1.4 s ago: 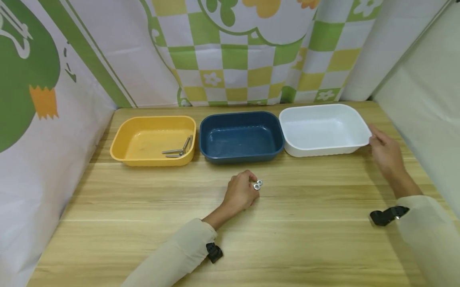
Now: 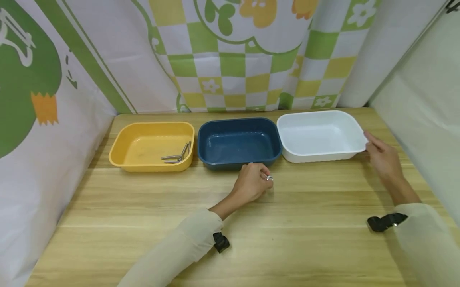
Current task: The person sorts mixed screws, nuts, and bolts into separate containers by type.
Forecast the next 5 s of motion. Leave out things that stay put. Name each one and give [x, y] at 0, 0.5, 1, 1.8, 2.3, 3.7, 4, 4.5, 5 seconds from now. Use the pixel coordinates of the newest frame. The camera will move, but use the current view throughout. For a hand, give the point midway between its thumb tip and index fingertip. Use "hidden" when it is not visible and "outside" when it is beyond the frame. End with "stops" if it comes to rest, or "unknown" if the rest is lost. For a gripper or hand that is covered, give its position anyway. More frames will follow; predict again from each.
small silver hex nut: [269, 178] [285, 158] [298, 144] hidden hidden [284, 139] stops
left hand: [272, 179] [290, 159] [300, 146] [299, 145] [300, 145] [252, 178] [254, 186] [260, 189] [262, 189]

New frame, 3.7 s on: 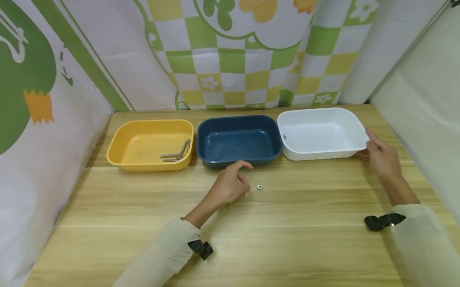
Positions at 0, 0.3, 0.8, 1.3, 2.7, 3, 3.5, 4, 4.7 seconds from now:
small silver hex nut: [259, 187] [259, 187] [259, 187] [260, 187] [281, 169] [294, 154] hidden hidden hidden
left hand: [253, 177] [254, 185] [260, 187] [262, 188] [284, 169] [299, 156] [306, 143] [311, 141] [312, 140]

